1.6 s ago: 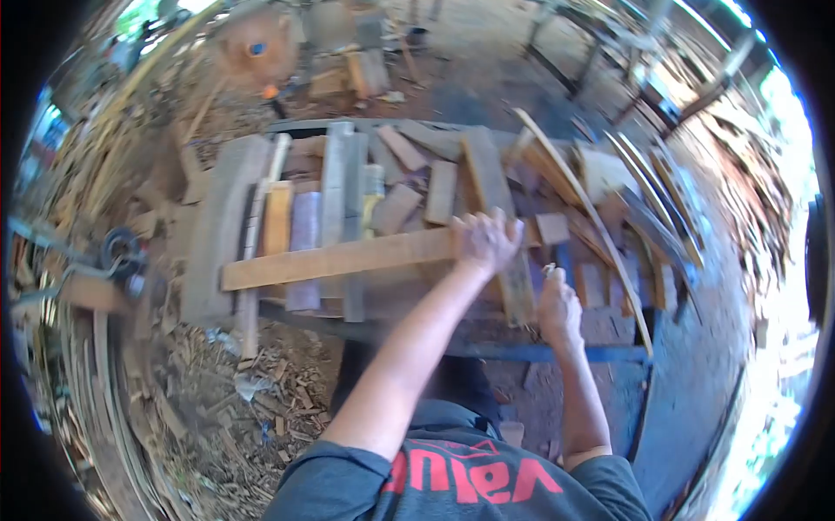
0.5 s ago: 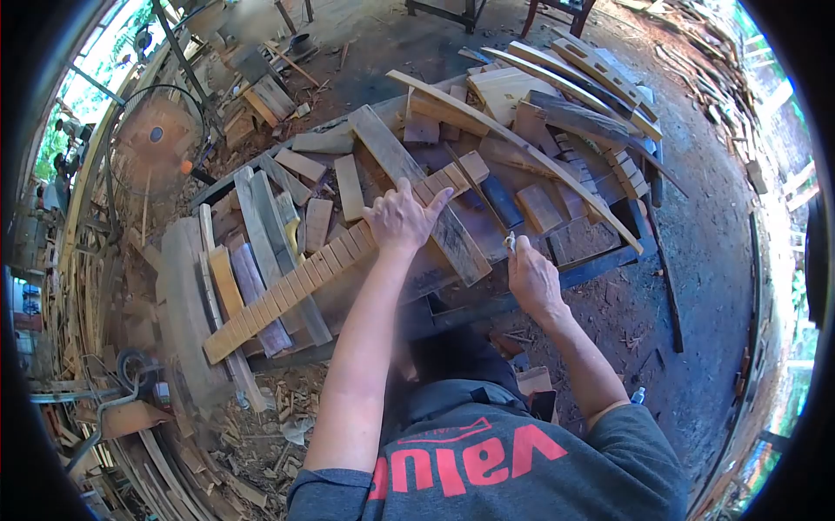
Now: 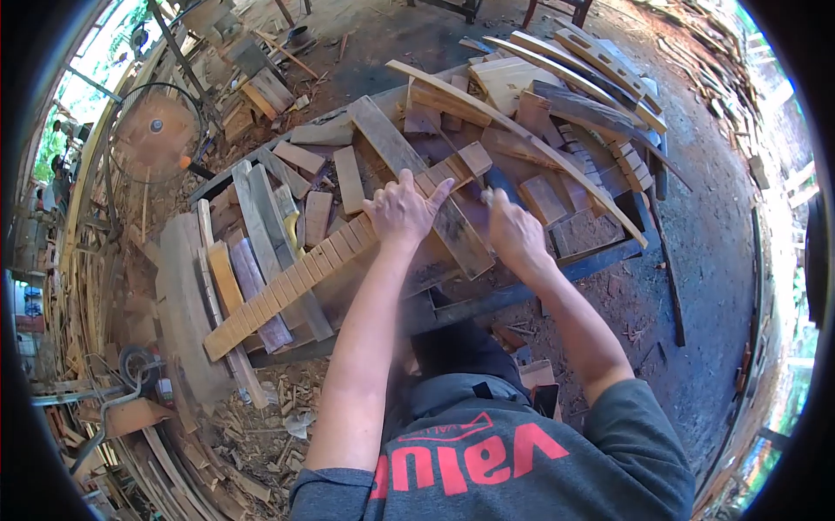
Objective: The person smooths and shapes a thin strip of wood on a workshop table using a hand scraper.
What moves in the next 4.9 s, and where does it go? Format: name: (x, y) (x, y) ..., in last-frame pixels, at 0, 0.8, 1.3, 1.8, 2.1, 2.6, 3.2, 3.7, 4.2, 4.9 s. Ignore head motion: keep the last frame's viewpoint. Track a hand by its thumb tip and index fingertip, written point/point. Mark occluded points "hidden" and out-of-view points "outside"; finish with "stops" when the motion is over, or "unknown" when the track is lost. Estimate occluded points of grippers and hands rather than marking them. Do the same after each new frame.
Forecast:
long wooden strip with cross cuts: (351, 238) (339, 248) (328, 258) (326, 259) (324, 255) (333, 247) stops
long thin hand saw with pale handle: (471, 171) (455, 153) (463, 158) (466, 169) (464, 160) (464, 163) (492, 237) (437, 233) (399, 184) (428, 222)
left hand: (451, 184)/(408, 187) (452, 185)/(406, 185) (448, 183)/(403, 188) (446, 182)/(404, 189) (443, 177)/(402, 183) (449, 178)/(403, 183) (418, 225)/(377, 181) (380, 221)/(370, 206) (378, 216)/(372, 206) (376, 211)/(373, 205)
right hand: (498, 213)/(499, 208) (482, 186)/(484, 181) (487, 194)/(492, 192) (495, 208)/(499, 207) (497, 200)/(502, 198) (490, 193)/(491, 189) (513, 286)/(522, 286) (463, 275)/(472, 273) (426, 219)/(429, 214) (460, 260)/(462, 254)

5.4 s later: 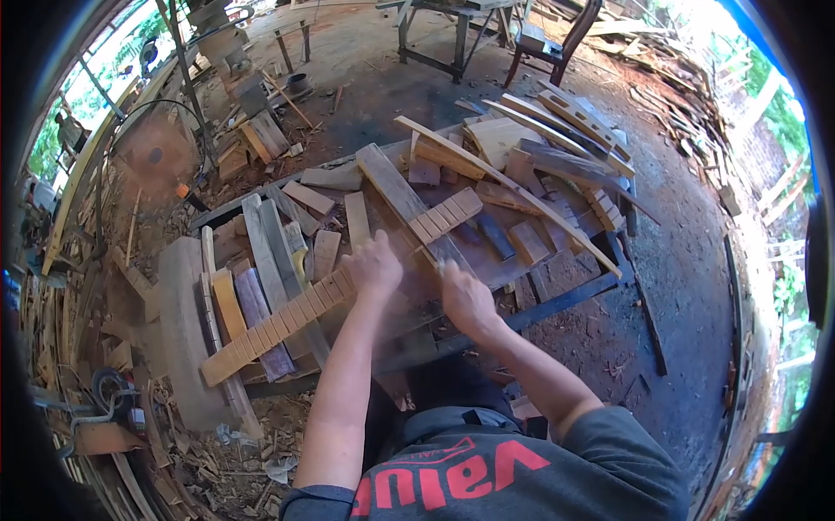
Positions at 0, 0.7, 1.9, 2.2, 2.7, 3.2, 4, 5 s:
long thin hand saw with pale handle: (424, 249) (410, 234) (414, 256) (420, 263) (425, 270) (446, 295) (389, 241) (402, 254)
right hand: (451, 282)/(452, 277) (438, 265)/(440, 261) (439, 290)/(441, 282) (443, 292)/(445, 285) (450, 305)/(454, 300) (471, 336)/(475, 331) (415, 272)/(415, 265) (426, 283)/(428, 278)

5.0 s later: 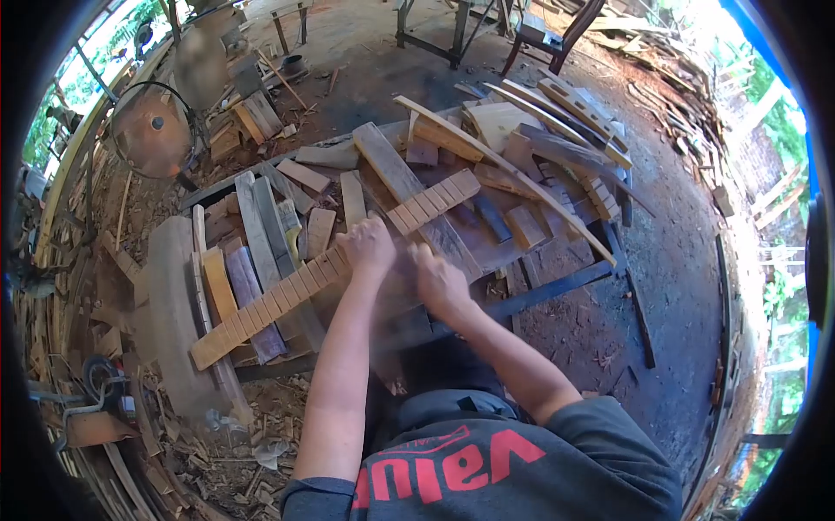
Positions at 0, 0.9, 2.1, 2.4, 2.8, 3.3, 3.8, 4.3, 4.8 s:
long thin hand saw with pale handle: (399, 233) (392, 245) (403, 258) (375, 216) (443, 297) (400, 264) (394, 260) (385, 254) (364, 218)
left hand: (374, 230)/(372, 225) (365, 246)/(357, 235) (357, 241)/(356, 235) (358, 240)/(357, 236) (367, 247)/(359, 236) (360, 243)/(358, 239) (360, 243)/(359, 243) (359, 238)/(355, 234) (363, 236)/(351, 230)
right hand: (423, 263)/(425, 258) (416, 277)/(420, 271) (426, 293)/(429, 286) (403, 256)/(406, 250) (462, 336)/(469, 334) (427, 309)/(434, 306) (419, 298)/(423, 294) (415, 291)/(416, 287) (383, 249)/(384, 241)

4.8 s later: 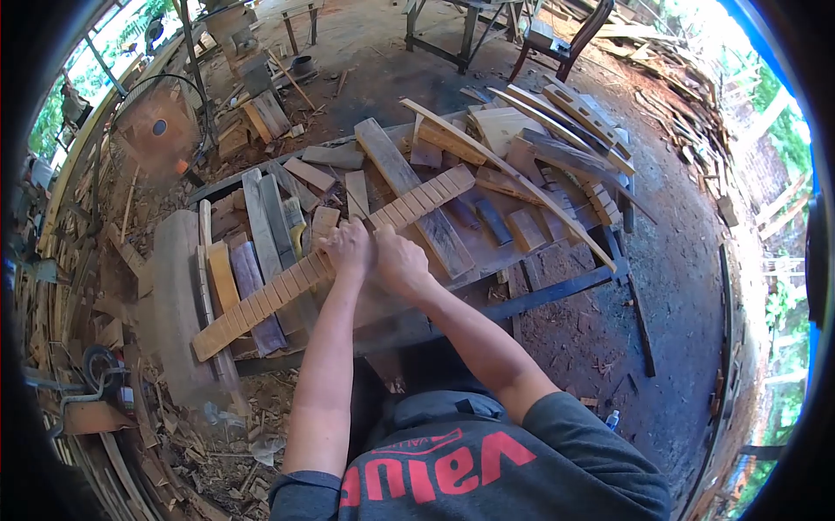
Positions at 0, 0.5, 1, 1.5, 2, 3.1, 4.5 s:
long wooden strip with cross cuts: (335, 257) (331, 259) (324, 261) (324, 261) (323, 265) (321, 264) (315, 268)
long thin hand saw with pale handle: (367, 216) (365, 215) (440, 275) (382, 250) (378, 244) (356, 217) (386, 250)
left hand: (366, 235)/(354, 228) (357, 230)/(353, 228) (361, 245)/(345, 224) (363, 253)/(344, 240) (369, 250)/(343, 237) (355, 250)/(344, 236) (350, 251)/(343, 238)
right hand: (384, 248)/(386, 239) (384, 247)/(391, 242) (462, 328)/(471, 333) (412, 298)/(420, 300) (406, 291)/(414, 287) (381, 255)/(387, 254) (413, 296)/(420, 294)

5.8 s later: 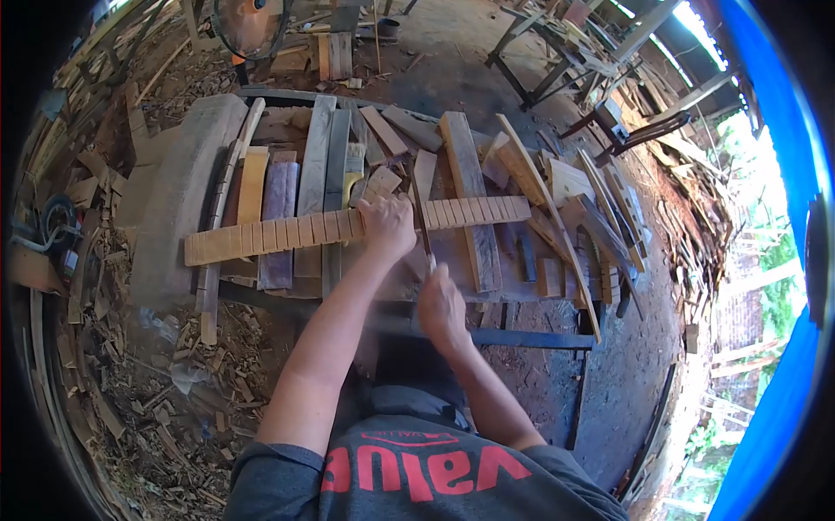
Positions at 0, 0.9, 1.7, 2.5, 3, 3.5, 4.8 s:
long thin hand saw with pale handle: (423, 225) (440, 295) (414, 228) (416, 243) (416, 237) (416, 231) (422, 262)
left hand: (397, 223)/(399, 212) (404, 227)/(398, 205) (396, 234)/(382, 210) stops
right hand: (430, 278)/(435, 278) (450, 350)/(456, 354) (423, 280)/(428, 279) (427, 290)/(430, 288) (428, 292)/(433, 293) (424, 284)/(429, 283) (436, 321)/(442, 321)

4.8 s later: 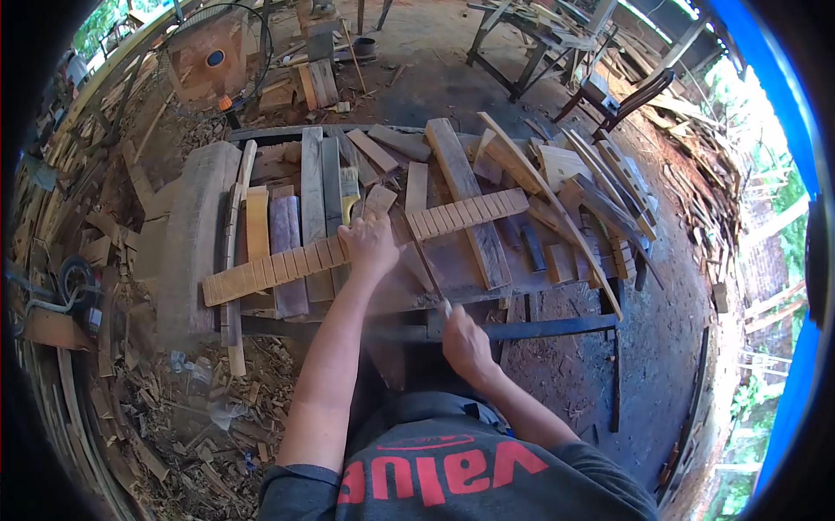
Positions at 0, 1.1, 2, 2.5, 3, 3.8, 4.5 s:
long thin hand saw with pale handle: (428, 270) (396, 229) (408, 256) (401, 241) (399, 237) (400, 241) (512, 296)
left hand: (399, 245)/(382, 226) (378, 239)/(375, 227) (376, 242)/(376, 231) (377, 236)/(377, 228) (376, 236)/(375, 229) (377, 239)/(377, 233) (380, 250)/(378, 230)
right hand: (450, 324)/(455, 323) (417, 282)/(421, 279) (422, 308)/(432, 310) (421, 294)/(425, 292) (419, 292)/(426, 291) (422, 295)/(426, 293) (522, 351)/(523, 352)

